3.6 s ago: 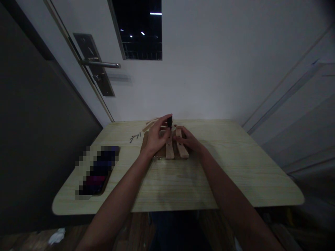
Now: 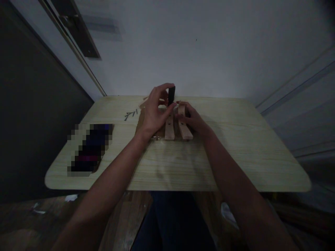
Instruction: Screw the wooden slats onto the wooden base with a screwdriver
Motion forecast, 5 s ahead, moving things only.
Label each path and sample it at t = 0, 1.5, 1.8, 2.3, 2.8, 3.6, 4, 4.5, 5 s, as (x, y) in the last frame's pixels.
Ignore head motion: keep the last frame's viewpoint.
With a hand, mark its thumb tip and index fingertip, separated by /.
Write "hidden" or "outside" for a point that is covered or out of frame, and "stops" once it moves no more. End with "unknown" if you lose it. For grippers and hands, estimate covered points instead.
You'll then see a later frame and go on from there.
left hand: (179, 105)/(172, 86) (175, 108)/(169, 85) (173, 108)/(167, 85) (173, 107)/(165, 86) (172, 108)/(168, 86) (174, 109)/(171, 89) (174, 108)/(167, 87) (175, 110)/(167, 89) (173, 106)/(164, 84)
right hand: (175, 115)/(175, 105) (173, 116)/(175, 108) (173, 116)/(175, 108) (179, 107)/(174, 109) (181, 104)/(175, 109) (179, 105)/(174, 109) stops

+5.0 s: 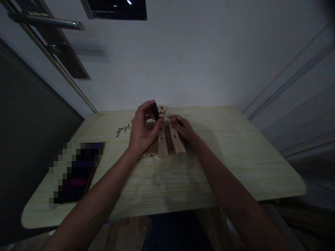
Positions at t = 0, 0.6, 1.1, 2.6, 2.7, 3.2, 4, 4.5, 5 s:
left hand: (164, 120)/(153, 101) (166, 123)/(158, 105) (165, 124)/(158, 104) (164, 122)/(161, 104) (164, 123)/(161, 105) (165, 123)/(156, 105) (168, 124)/(161, 106) (166, 127)/(161, 104) (166, 123)/(158, 103)

